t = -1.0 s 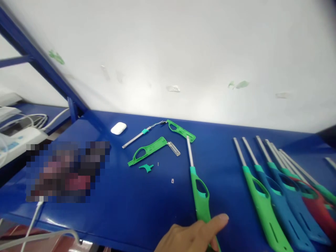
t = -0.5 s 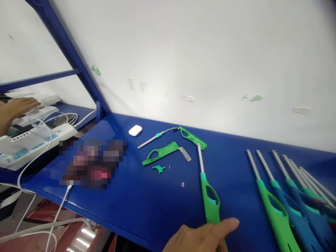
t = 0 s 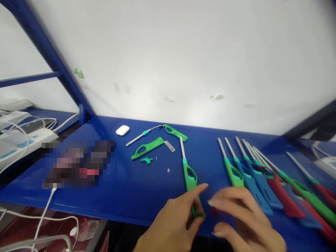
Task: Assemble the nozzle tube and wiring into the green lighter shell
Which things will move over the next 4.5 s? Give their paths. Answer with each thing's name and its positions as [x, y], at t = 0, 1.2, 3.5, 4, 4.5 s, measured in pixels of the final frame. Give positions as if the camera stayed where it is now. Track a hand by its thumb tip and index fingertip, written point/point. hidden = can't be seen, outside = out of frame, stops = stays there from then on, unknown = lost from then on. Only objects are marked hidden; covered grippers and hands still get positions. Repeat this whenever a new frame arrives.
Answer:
assembled green lighter: [190, 178] [189, 185] [220, 184] stops
red and clear handled screwdriver: [213, 209] hidden outside [176, 155] hidden
left hand: [199, 223]/[207, 187] [207, 230]/[207, 208] [197, 218]/[208, 211] [170, 173]/[165, 175] [156, 168]/[153, 162]
right hand: [215, 217]/[210, 208] [208, 219]/[201, 214] [251, 246]/[241, 242] [177, 133]/[175, 130] [173, 138]/[177, 133]

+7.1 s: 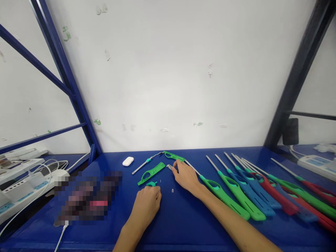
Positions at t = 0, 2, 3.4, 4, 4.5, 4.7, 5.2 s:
red and clear handled screwdriver: hidden hidden [237, 224] [242, 224] stops
metal nozzle tube with wiring: [148, 160] [123, 172] [165, 182] [162, 196] [159, 213] [158, 213] [160, 214]
green lighter shell half: [152, 173] [149, 174] [184, 216] [185, 216] [188, 218] stops
left hand: [161, 199]/[157, 193] [126, 170]/[126, 169] [166, 185]/[163, 181] [164, 200]/[163, 196] [159, 212]/[167, 211] [157, 214]/[166, 213] [156, 214]/[166, 213]
right hand: [171, 170]/[174, 165] [153, 171]/[153, 164] [190, 214]/[190, 216] [193, 212]/[193, 213] [196, 211]/[195, 212] stops

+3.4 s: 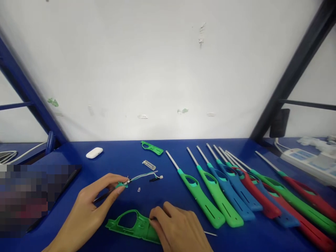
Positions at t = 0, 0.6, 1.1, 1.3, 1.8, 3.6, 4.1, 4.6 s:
red and clear handled screwdriver: [207, 233] [213, 236] [212, 241] [213, 240] [213, 242] hidden hidden [184, 247]
metal nozzle tube with wiring: [122, 185] [109, 207] [104, 228] [103, 228] [110, 227] hidden [101, 234] [116, 237]
green lighter shell half: [142, 228] [144, 226] [147, 231] [147, 229] [147, 230] [155, 189] stops
green lighter shell half: [152, 148] [152, 148] [152, 148] [152, 148] [152, 148] [164, 216] [163, 225] [160, 232]
left hand: [123, 188]/[125, 182] [112, 211]/[115, 204] [108, 225]/[119, 223] [105, 227]/[117, 225] [105, 226]/[119, 223] unknown
right hand: [154, 221]/[153, 223] [158, 218]/[156, 221] [159, 219]/[159, 220] [159, 219]/[159, 222] [161, 218]/[159, 222] [162, 229]/[154, 213] [186, 231]/[161, 220] [171, 233]/[157, 217]

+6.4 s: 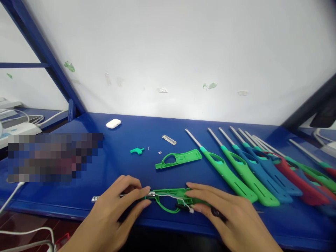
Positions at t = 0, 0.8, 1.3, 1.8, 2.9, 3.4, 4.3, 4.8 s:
red and clear handled screwdriver: [218, 213] [217, 219] [217, 219] [217, 220] [204, 167] [198, 167] [204, 165] [204, 165]
metal nozzle tube with wiring: [147, 195] [146, 196] [140, 197] [136, 195] [136, 195] [136, 195] [110, 195] [118, 195]
teal plastic trigger: [138, 150] [138, 150] [138, 150] [138, 150] [140, 153] [137, 151] [169, 199] [175, 200]
left hand: [146, 201]/[151, 192] [145, 198]/[152, 192] [142, 198]/[150, 188] [147, 159]/[149, 158] [142, 152]/[146, 152] [137, 151]/[141, 150] [155, 199]/[175, 190] [154, 199]/[176, 194]
right hand: [199, 201]/[184, 194] [198, 200]/[185, 199] [198, 202]/[186, 203] [193, 202]/[184, 197] [211, 173]/[205, 174] [205, 180]/[197, 174] [192, 198]/[186, 198] [190, 200]/[187, 205]

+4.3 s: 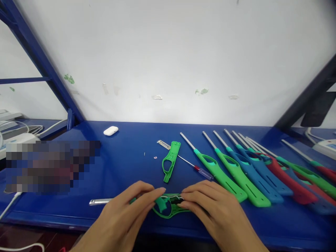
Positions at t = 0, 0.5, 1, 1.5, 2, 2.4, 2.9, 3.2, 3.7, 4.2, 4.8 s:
metal nozzle tube with wiring: [105, 202] [114, 201] [123, 201] [124, 201] [112, 198] [111, 195] [112, 195] [112, 196] [114, 198] stops
teal plastic trigger: [162, 204] [169, 204] [172, 206] [173, 207] [171, 204] stops
left hand: [148, 203]/[168, 194] [148, 204]/[169, 198] [147, 207]/[171, 200] [151, 204]/[173, 201] [158, 197]/[167, 198] [151, 195]/[167, 197] [151, 195]/[170, 198] [151, 196]/[170, 197] [163, 206]/[172, 205] [169, 206]/[174, 200] [164, 203]/[171, 204]
right hand: [184, 201]/[179, 202] [183, 203]/[180, 208] [182, 207]/[181, 211] [182, 208]/[182, 214] [182, 211]/[179, 208] [182, 212]/[178, 208] [183, 211]/[179, 209] [183, 211]/[178, 210] [182, 210]/[182, 213] [187, 207]/[183, 214] [189, 206]/[180, 216]

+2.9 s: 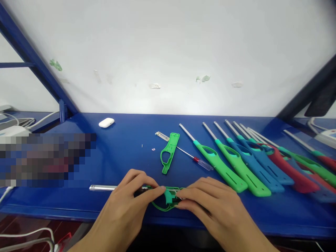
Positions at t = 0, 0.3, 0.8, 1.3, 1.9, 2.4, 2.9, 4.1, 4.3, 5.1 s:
left hand: [148, 187]/[168, 189] [149, 188]/[168, 189] [160, 197]/[170, 196] [167, 197]/[172, 191] [162, 194]/[169, 195] [158, 196]/[172, 187] [156, 198]/[167, 187] [155, 196]/[168, 190] stops
right hand: [181, 202]/[177, 200] [182, 202]/[176, 201] [180, 201]/[181, 204] [185, 198]/[181, 205] [188, 197]/[178, 207] [189, 204]/[177, 206] [180, 196]/[176, 206] [177, 193]/[179, 201] [175, 197]/[176, 203] [173, 194]/[177, 203]

